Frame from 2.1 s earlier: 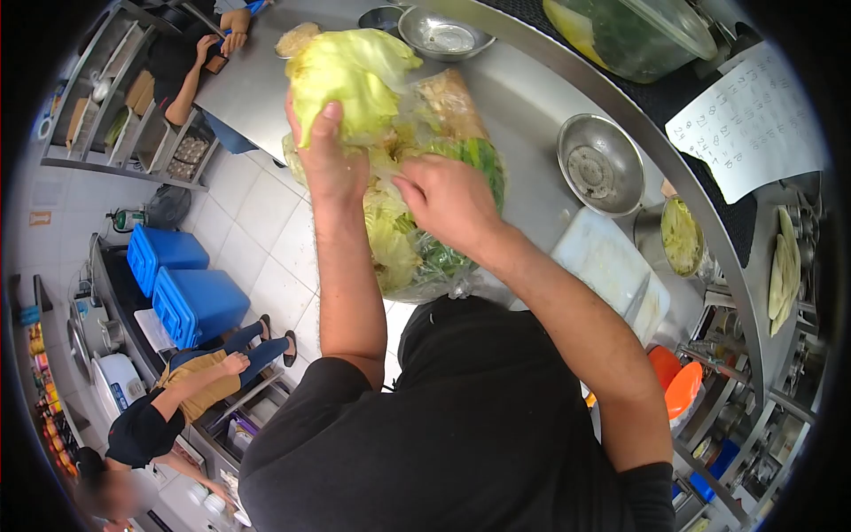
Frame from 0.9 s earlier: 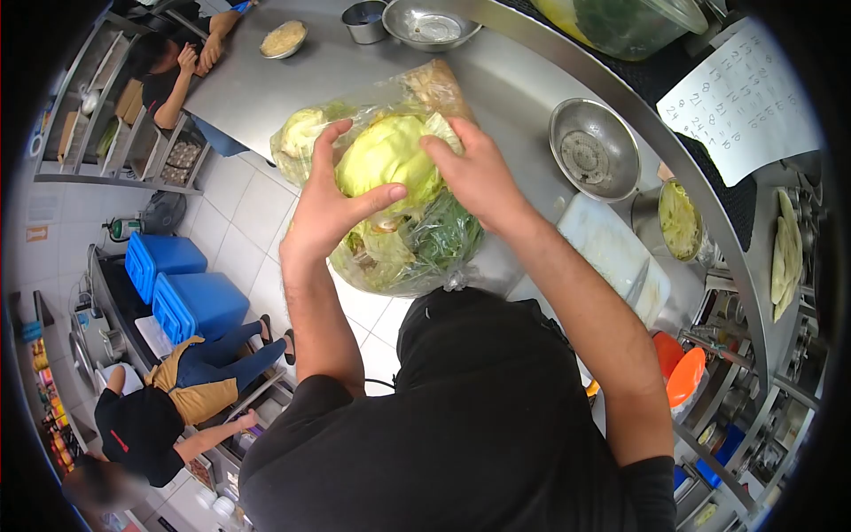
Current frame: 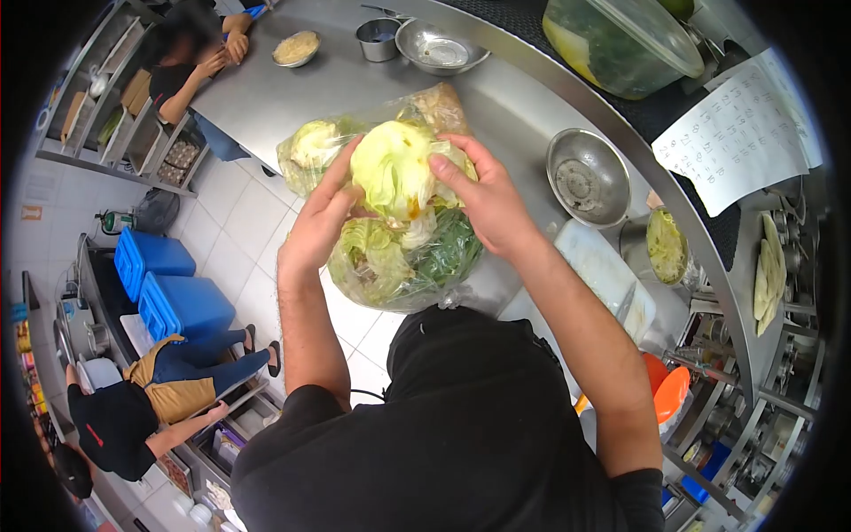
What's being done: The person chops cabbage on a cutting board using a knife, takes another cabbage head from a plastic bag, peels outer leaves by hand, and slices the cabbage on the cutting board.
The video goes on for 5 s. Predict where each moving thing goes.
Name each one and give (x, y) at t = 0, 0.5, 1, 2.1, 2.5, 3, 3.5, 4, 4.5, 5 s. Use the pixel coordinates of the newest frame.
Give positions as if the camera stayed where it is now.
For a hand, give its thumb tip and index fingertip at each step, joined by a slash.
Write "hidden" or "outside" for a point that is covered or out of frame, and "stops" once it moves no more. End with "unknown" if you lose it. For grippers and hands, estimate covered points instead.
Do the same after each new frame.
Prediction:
pale green cabbage head: (396, 170) (346, 182) (361, 170) (338, 172) (345, 170) (301, 150) (403, 158) (408, 179) (389, 160) (408, 166)
left hand: (362, 188)/(361, 146) (320, 212)/(343, 162) (337, 163)/(366, 153) (302, 190)/(332, 143) (315, 174)/(342, 140) (266, 162)/(284, 130) (427, 203)/(365, 110) (400, 226)/(377, 134) (404, 191)/(364, 125) (411, 191)/(372, 121)
right hand: (432, 158)/(431, 144) (438, 159)/(441, 148) (411, 181)/(425, 136) (418, 188)/(429, 136) (406, 201)/(411, 182) (410, 190)/(410, 170) (389, 193)/(421, 118) (429, 198)/(417, 142) (414, 180)/(415, 143) (467, 139)/(463, 135)

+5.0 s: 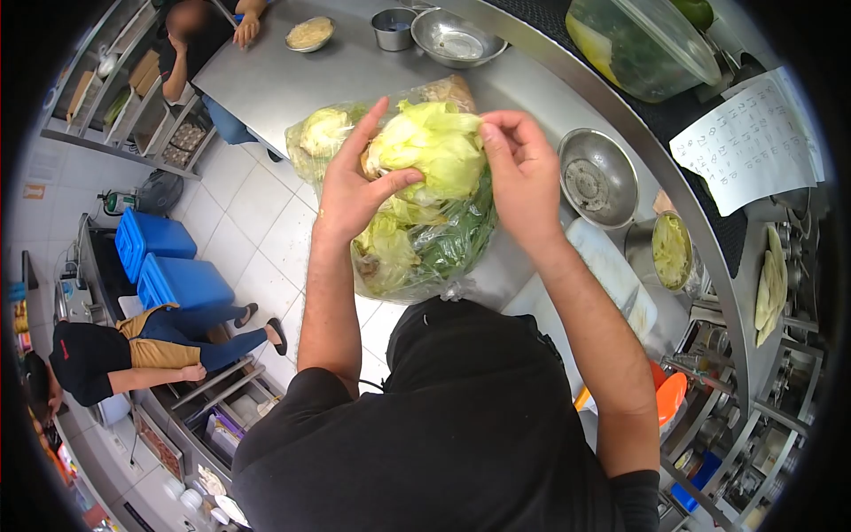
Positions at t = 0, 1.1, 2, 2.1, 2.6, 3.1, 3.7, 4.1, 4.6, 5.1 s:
pale green cabbage head: (423, 153) (401, 158) (330, 107) (323, 108) (360, 106) (455, 151) (440, 182) (446, 186) (453, 191) (455, 192)
left hand: (425, 178)/(388, 106) (378, 183)/(361, 114) (302, 140)/(326, 120) (298, 143)/(319, 122) (313, 126)/(333, 105) (433, 154)/(403, 110) (420, 154)/(397, 153) (416, 146)/(409, 160) (401, 142)/(407, 170) (427, 149)/(428, 162)
right hand: (484, 129)/(481, 126) (462, 134)/(454, 121) (447, 170)/(446, 143) (449, 172)/(444, 144) (414, 178)/(442, 115) (484, 125)/(460, 129) (454, 156)/(434, 162) (465, 161)/(442, 166) (472, 168)/(445, 171) (469, 176)/(451, 179)

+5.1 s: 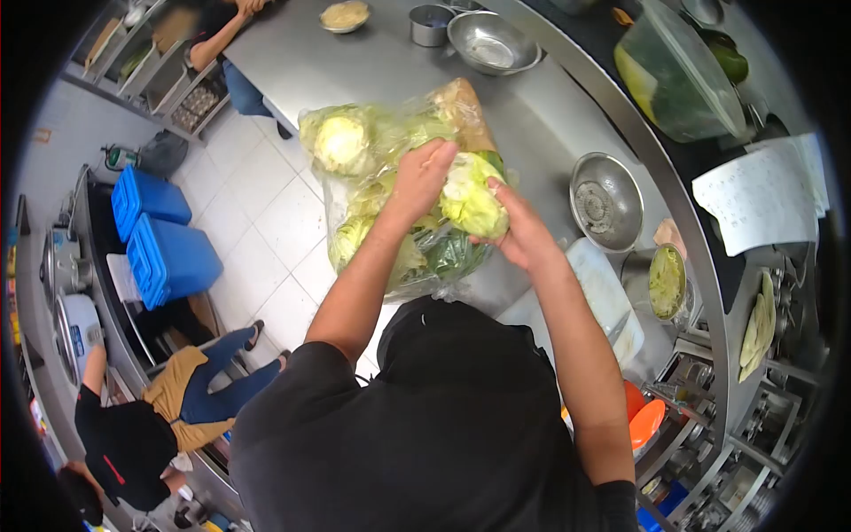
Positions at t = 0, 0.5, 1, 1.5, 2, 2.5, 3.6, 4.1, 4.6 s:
pale green cabbage head: (473, 194) (478, 183) (497, 171) (509, 154) (526, 162) (520, 181) (526, 205) (530, 211) (536, 218)
clear plastic bag of vegetables: (392, 189) (394, 199) (412, 183) (422, 170) (426, 168) (414, 159) stops
left hand: (454, 147)/(450, 161) (327, 231)/(363, 234) (360, 202)/(390, 201) (403, 200)/(419, 193) (420, 213)/(421, 238) (497, 156)/(484, 138) (503, 150)/(514, 161) (491, 141)/(512, 155) (488, 150)/(507, 152)
right hand: (490, 181)/(470, 181) (495, 167)/(481, 171) (519, 158)/(503, 161) (529, 143)/(516, 146) (549, 150)/(528, 149) (543, 171)/(520, 168) (551, 195)/(525, 190) (555, 198)/(526, 192) (564, 209)/(530, 201)

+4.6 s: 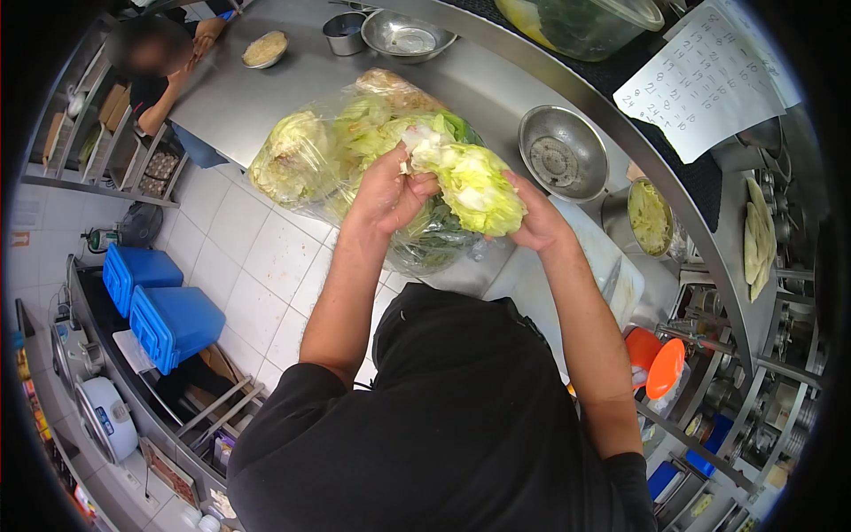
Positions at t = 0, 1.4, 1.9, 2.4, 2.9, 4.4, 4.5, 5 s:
pale green cabbage head: (479, 189) (549, 205) (512, 214) (530, 208) (557, 210) (572, 269) (571, 270) (569, 283)
left hand: (410, 137)/(430, 133) (489, 172)/(492, 157) (497, 180)/(496, 180) (413, 148)/(416, 138) (437, 163)/(442, 151) (571, 268)/(583, 240) (570, 273)/(580, 245) (564, 291)/(580, 266)
right hand: (504, 171)/(471, 174) (565, 178)/(522, 166) (546, 199)/(508, 193) (566, 204)/(529, 183) (584, 220)/(560, 190) (592, 327)/(600, 324) (593, 330)/(603, 325) (595, 359)/(618, 357)

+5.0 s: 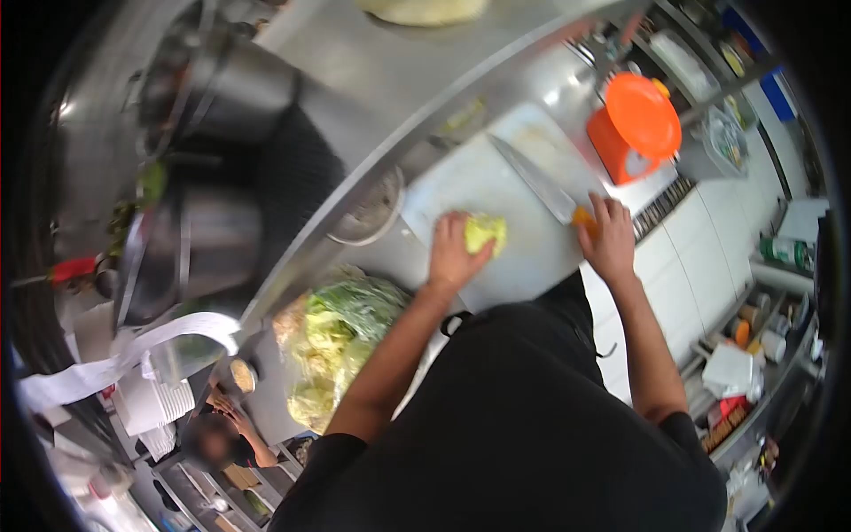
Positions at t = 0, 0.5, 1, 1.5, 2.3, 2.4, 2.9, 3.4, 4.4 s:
knife with yellow handle: (545, 189) (544, 189) (545, 208) (518, 208) (512, 208) (512, 209) (511, 206) (503, 217) (498, 208)
left hand: (490, 242)/(467, 216) (481, 235)/(454, 213) (489, 220)/(481, 209) (475, 216)/(467, 205) (471, 227)/(463, 224) (470, 228)/(462, 224) (480, 214)/(476, 209) stops
right hand: (583, 226)/(594, 194) (575, 233)/(590, 194) (571, 258)/(581, 245) (554, 257)/(566, 246) (546, 253)/(554, 240) (543, 251)/(552, 237) (547, 254)/(559, 245) (540, 264)/(551, 255) (535, 254)/(546, 246)

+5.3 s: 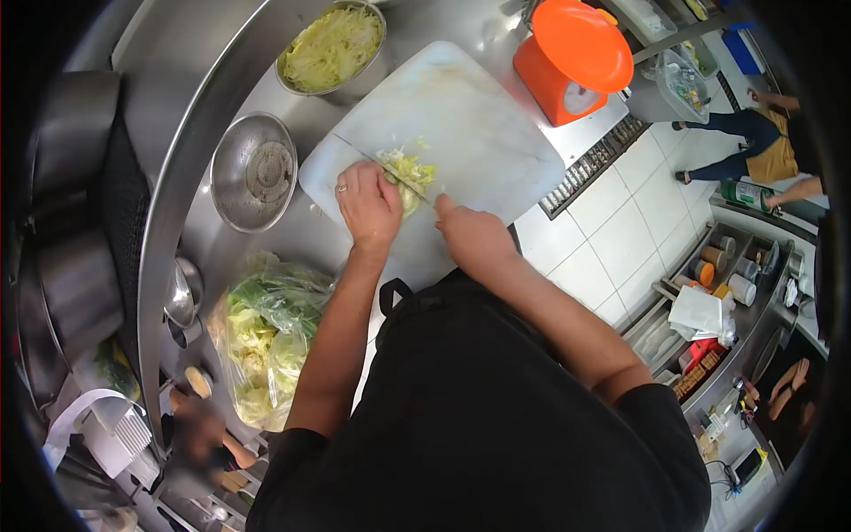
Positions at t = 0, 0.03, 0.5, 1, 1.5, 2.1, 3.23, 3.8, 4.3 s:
knife with yellow handle: (391, 173) (388, 172) (416, 166) (427, 184) (395, 163) (411, 180) (403, 171) (413, 194) (403, 181)
right hand: (442, 229)/(451, 217) (440, 224)/(447, 213) (469, 208)/(477, 193) (484, 245)/(498, 235) (450, 204)/(454, 196) (468, 234)/(477, 224) (460, 215)/(466, 200) (496, 256)/(490, 243) (478, 240)/(473, 228)

